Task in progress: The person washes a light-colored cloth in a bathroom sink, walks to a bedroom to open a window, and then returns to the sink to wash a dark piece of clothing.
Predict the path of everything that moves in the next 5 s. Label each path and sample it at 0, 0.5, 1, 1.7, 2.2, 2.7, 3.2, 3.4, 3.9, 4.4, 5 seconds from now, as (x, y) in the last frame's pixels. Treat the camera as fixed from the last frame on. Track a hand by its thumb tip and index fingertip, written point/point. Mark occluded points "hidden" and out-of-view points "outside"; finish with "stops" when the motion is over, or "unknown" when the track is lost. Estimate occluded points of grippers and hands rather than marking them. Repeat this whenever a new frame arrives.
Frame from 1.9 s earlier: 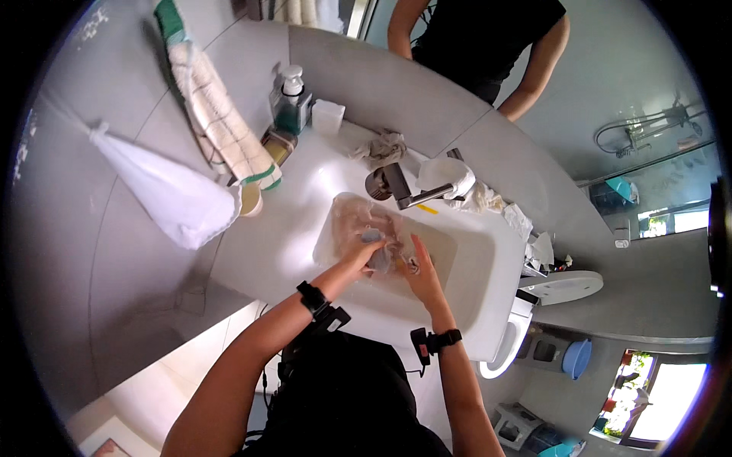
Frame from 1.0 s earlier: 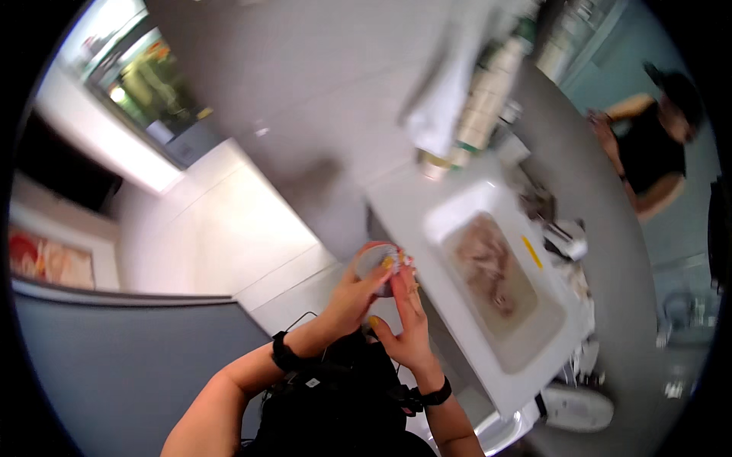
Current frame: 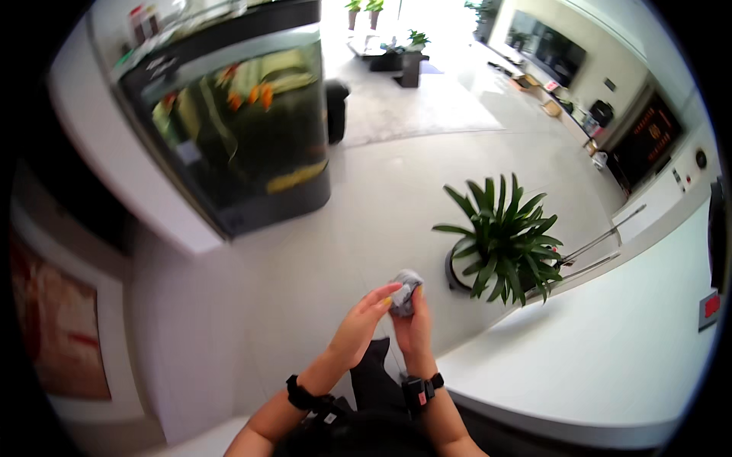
light gray cloth: (404, 292) (469, 169) (491, 117) (550, 131) (595, 150) (620, 167) (644, 193) (648, 206) (653, 230) (667, 259) (676, 296)
left hand: (384, 289)/(399, 279) (425, 114)/(445, 124) (491, 99)/(503, 111) (559, 129)/(562, 129) (595, 150)/(596, 153) (621, 165)/(621, 169) (644, 189)/(644, 193) (651, 193)/(651, 201) (663, 222)/(663, 227) (672, 254)/(674, 257) (677, 295)/(676, 298)
right hand: (420, 284)/(405, 274) (417, 163)/(408, 157) (490, 124)/(485, 119) (554, 133)/(549, 132) (598, 151)/(595, 150) (624, 168)/(625, 171) (645, 195)/(644, 195) (651, 209)/(650, 208) (655, 234)/(656, 233) (668, 259)/(667, 263) (678, 294)/(676, 296)

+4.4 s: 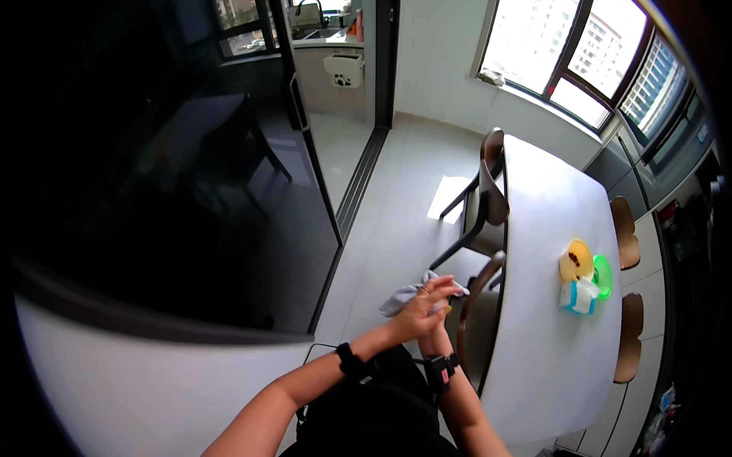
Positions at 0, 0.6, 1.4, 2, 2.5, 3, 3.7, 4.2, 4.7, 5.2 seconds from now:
light gray cloth: (416, 295) (417, 132) (339, 68) (299, 46) (298, 36) (301, 29) (303, 35) stops
left hand: (443, 309)/(459, 291) (408, 126)/(410, 125) (336, 65)/(339, 67) (292, 40)/(297, 43) (304, 32)/(301, 35) (301, 24)/(305, 25) (308, 24)/(314, 22) (314, 25)/(318, 25) (313, 22)/(319, 19) (307, 24)/(318, 21)
right hand: (438, 299)/(430, 285) (411, 127)/(406, 129) (338, 66)/(340, 68) (308, 44)/(307, 47) (304, 39)/(299, 41) (312, 29)/(306, 29) (312, 31)/(311, 35) stops

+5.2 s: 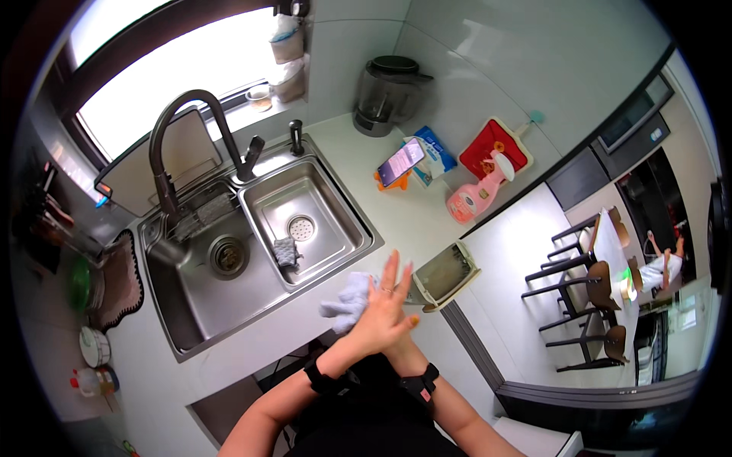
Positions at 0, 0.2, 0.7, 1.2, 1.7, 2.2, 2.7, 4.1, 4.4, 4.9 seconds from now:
light gray cloth: (351, 302) (394, 322) (514, 359) (529, 373) (584, 363) (607, 339) (629, 342) (633, 383) (632, 379) (637, 388)
left hand: (421, 317)/(406, 264) (452, 355)/(454, 302) (520, 335)/(545, 327) (563, 365)/(568, 348) (601, 341)/(598, 342) (610, 330)/(607, 340) (633, 335)/(629, 344) (631, 371)/(631, 369) (634, 369)/(632, 368) (642, 376)/(642, 375)
right hand: (368, 283)/(349, 273) (414, 302)/(398, 287) (510, 353)/(503, 338) (547, 368)/(540, 356) (591, 367)/(590, 353) (610, 343)/(607, 345) (619, 361)/(617, 352) (634, 394)/(634, 396) (632, 387)/(633, 387) (633, 399)/(633, 400)

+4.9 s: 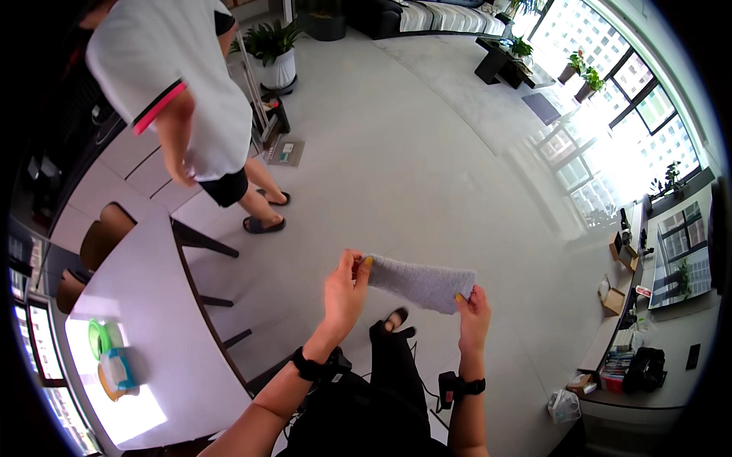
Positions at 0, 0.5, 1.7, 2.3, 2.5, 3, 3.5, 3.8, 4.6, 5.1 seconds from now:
light gray cloth: (421, 284) (447, 127) (378, 13) outside outside outside outside outside outside outside
left hand: (367, 261)/(360, 261) (411, 103)/(407, 98) (357, 7)/(354, 8) outside outside outside outside outside outside outside
right hand: (460, 297)/(473, 280) (476, 139)/(469, 137) (392, 10)/(393, 13) outside outside outside outside outside outside outside

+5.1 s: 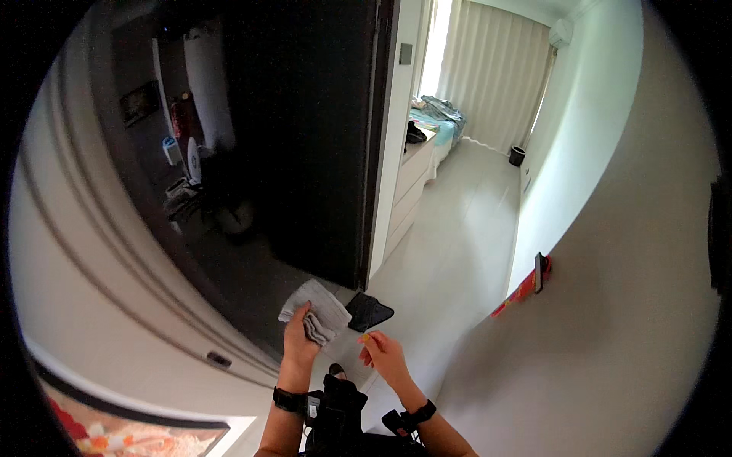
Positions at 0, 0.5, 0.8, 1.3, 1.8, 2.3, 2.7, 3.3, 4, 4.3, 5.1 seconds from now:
light gray cloth: (318, 312) (393, 239) (435, 219) (467, 181) (498, 146) (504, 130) (501, 124) (501, 112) (504, 113) (501, 109) (506, 98)
left hand: (305, 303)/(314, 299) (386, 234)/(390, 238) (430, 209)/(434, 214) (464, 169)/(463, 176) (494, 142)/(496, 139) (500, 130)/(500, 128) (496, 122)/(495, 121) (498, 111)/(497, 111) (472, 93)/(468, 93) (462, 86)/(459, 84) (495, 90)/(493, 89)
right hand: (364, 337)/(359, 342) (422, 248)/(415, 256) (467, 214)/(456, 219) (480, 172)/(478, 175) (506, 149)/(509, 147) (511, 134)/(510, 131) (506, 125)/(506, 124) (505, 112)/(505, 112) (506, 110)/(506, 112) (503, 108)/(503, 109) (507, 92)/(508, 94)

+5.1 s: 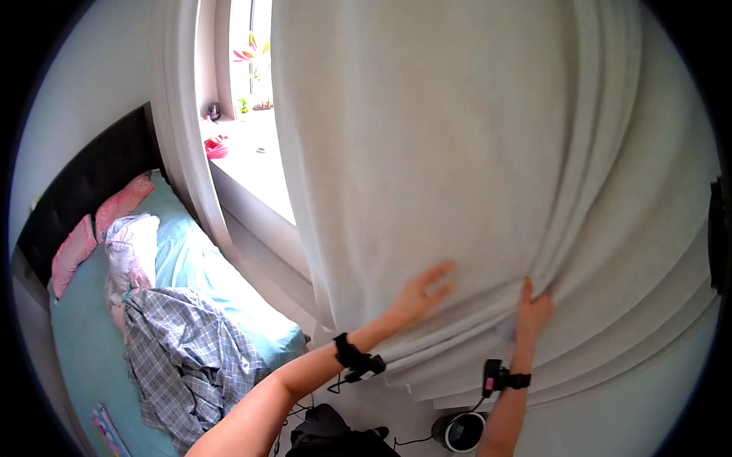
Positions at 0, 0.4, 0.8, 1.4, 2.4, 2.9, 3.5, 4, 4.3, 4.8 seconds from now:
light gray cloth: (508, 327) (582, 387) (593, 381) hidden (505, 410) (503, 356) (519, 357) (558, 313) (550, 300) (519, 253)
beige pleated curtain: (469, 189) (550, 233) (634, 299) (631, 340) (629, 314) (629, 344) (638, 300) (664, 278) stops
black-framed window sash: hidden hidden (601, 236) (601, 236) (601, 236) (601, 236) (601, 236) (629, 194) (621, 186) (592, 153)
left hand: (445, 284)/(441, 262) (449, 273)/(424, 235) (573, 365)/(582, 337) (501, 364)/(503, 364) (283, 453)/(290, 450) (310, 452)/(316, 448) (381, 367)/(387, 366) (401, 285)/(406, 287) (457, 255)/(460, 260) (518, 257)/(517, 252)
right hand: (530, 283)/(536, 285) (608, 349)/(607, 360) (589, 372)/(613, 357) (633, 359)/(627, 372) (520, 381)/(518, 383) (510, 324)/(518, 303) (532, 326)/(550, 319) (577, 288)/(574, 295) (568, 279)/(567, 285) (529, 231)/(529, 239)

